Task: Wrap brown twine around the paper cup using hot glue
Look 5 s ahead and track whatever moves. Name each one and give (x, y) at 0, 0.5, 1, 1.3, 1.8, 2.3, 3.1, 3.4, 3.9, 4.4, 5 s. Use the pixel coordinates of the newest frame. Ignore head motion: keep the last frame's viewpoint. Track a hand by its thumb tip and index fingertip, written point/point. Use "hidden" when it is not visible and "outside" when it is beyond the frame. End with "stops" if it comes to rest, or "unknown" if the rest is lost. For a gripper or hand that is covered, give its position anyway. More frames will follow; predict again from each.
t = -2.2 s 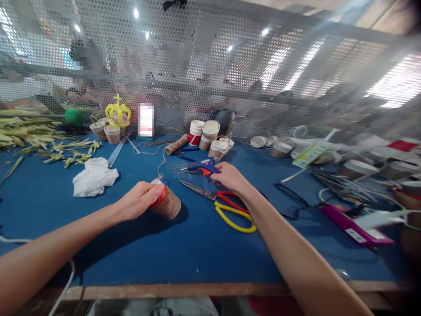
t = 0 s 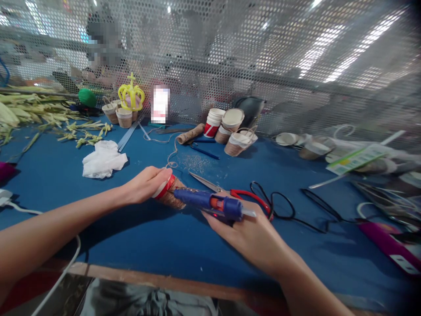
blue hot glue gun: (212, 204) (216, 205) (221, 196) (222, 196) (222, 196) (219, 200) (221, 199) (224, 192) (225, 190) (224, 192) (214, 204)
left hand: (175, 169)/(182, 191) (175, 171)/(182, 191) (174, 173)/(171, 195) (174, 173)/(170, 195) (174, 174)/(170, 196) (174, 175)/(178, 195) (174, 174)/(175, 195) (174, 176)/(165, 198) (173, 178)/(160, 197) (173, 178)/(162, 198) (174, 171)/(182, 193)
right hand: (208, 209)/(203, 207) (209, 210)/(208, 211) (213, 208)/(211, 210) (213, 207)/(210, 210) (215, 209)/(207, 206) (211, 207)/(212, 216) (215, 208)/(209, 212) (216, 197)/(215, 207) (213, 202)/(231, 225) (212, 202)/(232, 226) (207, 211)/(204, 212)

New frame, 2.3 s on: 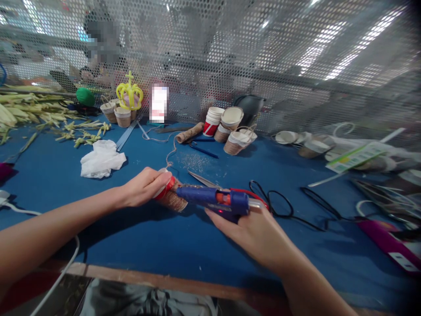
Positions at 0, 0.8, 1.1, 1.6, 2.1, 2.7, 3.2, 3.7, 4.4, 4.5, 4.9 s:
blue hot glue gun: (217, 199) (219, 198) (222, 191) (223, 189) (223, 191) (212, 203) (222, 190) (218, 186) (222, 190) (220, 193) (218, 195)
left hand: (173, 174)/(176, 194) (172, 173)/(174, 194) (172, 175)/(163, 197) (171, 177)/(159, 196) (171, 177)/(161, 197) (172, 170)/(181, 192) (171, 176)/(160, 195) (170, 181)/(156, 196) (170, 176)/(158, 195) (170, 175)/(160, 196) (171, 175)/(171, 195)
right hand: (210, 206)/(210, 215) (214, 207)/(208, 211) (214, 196)/(213, 206) (211, 201)/(229, 224) (211, 201)/(231, 225) (206, 210)/(202, 211) (208, 201)/(223, 220) (208, 197)/(219, 213) (208, 202)/(220, 218) (208, 203)/(221, 219) (206, 205)/(216, 218)

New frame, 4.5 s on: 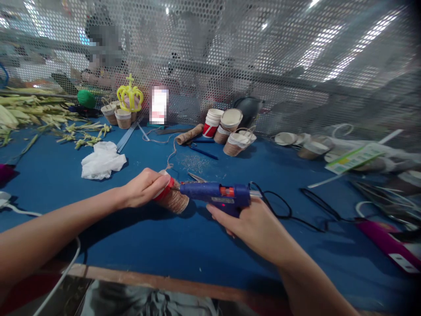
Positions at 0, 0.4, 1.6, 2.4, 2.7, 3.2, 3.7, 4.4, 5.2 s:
twine-wrapped red and white paper cup: (172, 196) (171, 195) (174, 198) (175, 204) (176, 208) (177, 208) (177, 209) (178, 208) (178, 175)
blue hot glue gun: (219, 194) (218, 196) hidden (222, 169) stops
brown twine strand: (169, 160) (169, 160) (168, 156) (184, 177) (184, 178) (185, 175) (182, 174) (182, 173) (173, 151)
left hand: (170, 177)/(160, 197) (171, 176)/(171, 196) (172, 184)/(158, 199) (177, 176)/(166, 196) (178, 180)/(164, 198) (177, 181)/(163, 202) (174, 183)/(156, 203) (174, 184)/(156, 202) (172, 181)/(176, 175)
right hand: (208, 204)/(221, 220) (206, 206)/(216, 219) (196, 161)/(196, 174) (184, 173)/(183, 175) (184, 175)/(184, 179) (182, 177)/(182, 183) (179, 180)/(179, 186) (179, 178)/(176, 184) (184, 173)/(177, 168)

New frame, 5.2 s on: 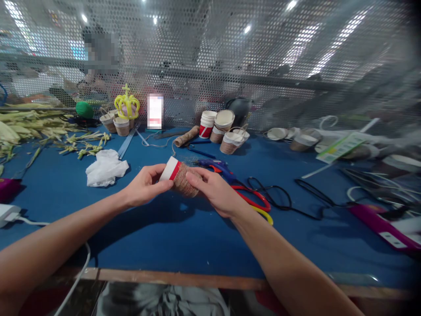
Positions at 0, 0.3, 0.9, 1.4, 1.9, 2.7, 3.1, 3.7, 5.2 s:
twine-wrapped red and white paper cup: (180, 176) (179, 177) (179, 176) (177, 180) (177, 181) (178, 180) (180, 194) (174, 200) (179, 197)
brown twine strand: (174, 152) (174, 152) (174, 152) (174, 152) (174, 152) (174, 152) (174, 152) (171, 164) (173, 162)
left hand: (175, 182)/(178, 176) (175, 182)/(180, 176) (176, 181)/(176, 177) (177, 183)/(176, 182) (173, 182)/(174, 183) (176, 189)/(177, 183) (178, 205)/(181, 201) (179, 180)/(176, 196) (177, 182)/(175, 191)
right hand: (185, 174)/(178, 170) (184, 175)/(179, 169) (178, 187)/(181, 166) (176, 192)/(175, 164) (176, 194)/(174, 166) (175, 194)/(175, 167) (175, 197)/(172, 173) (168, 214)/(166, 182) (196, 163)/(187, 165)

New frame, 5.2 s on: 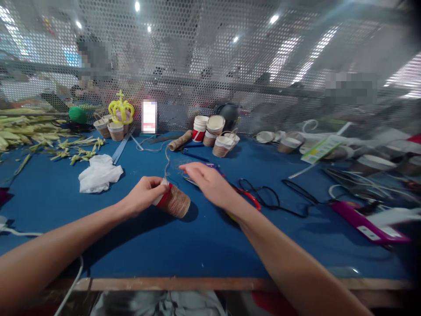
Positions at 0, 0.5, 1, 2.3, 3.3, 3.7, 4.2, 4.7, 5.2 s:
twine-wrapped red and white paper cup: (173, 200) (173, 195) (166, 189) (166, 193) (167, 193) (167, 194) (168, 194) stops
blue hot glue gun: (213, 167) (210, 169) (220, 163) (202, 191) (205, 191) (205, 191) (208, 190) (209, 189) (210, 187)
left hand: (171, 185)/(170, 194) (168, 186)/(172, 191) (164, 178)/(163, 187) (165, 179)/(166, 185) (167, 179)/(168, 186) (166, 181)/(168, 188) (166, 183)/(169, 190) (165, 184)/(169, 191) (164, 188)/(168, 196)
right hand: (189, 167)/(181, 168) (210, 174)/(213, 173) (209, 174)/(211, 178) (197, 199)/(193, 200) (202, 199)/(194, 199) (202, 200)/(192, 198) (202, 198)/(196, 199) (202, 200)/(200, 204) (204, 200)/(199, 205)

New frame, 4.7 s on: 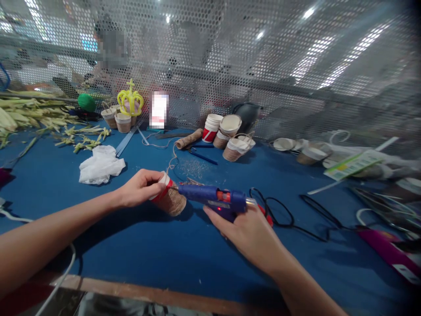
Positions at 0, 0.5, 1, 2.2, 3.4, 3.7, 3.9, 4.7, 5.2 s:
blue hot glue gun: (218, 198) (219, 196) (219, 192) (217, 197) (209, 207) (209, 207) (216, 197) (212, 187) (228, 164)
left hand: (168, 185)/(171, 193) (166, 190)/(169, 198) (164, 192)/(166, 199) (169, 185)/(169, 192) (169, 183)/(171, 189) (170, 184)/(172, 190) (170, 184)/(169, 191) (169, 187)/(165, 195) (169, 188)/(169, 195)
right hand: (207, 208)/(204, 212) (209, 209)/(203, 212) (206, 204)/(226, 228) (207, 207)/(204, 215) (206, 213)/(202, 215) (207, 211)/(200, 213) (211, 210)/(199, 207) (203, 197)/(215, 214) (223, 170)/(228, 177)

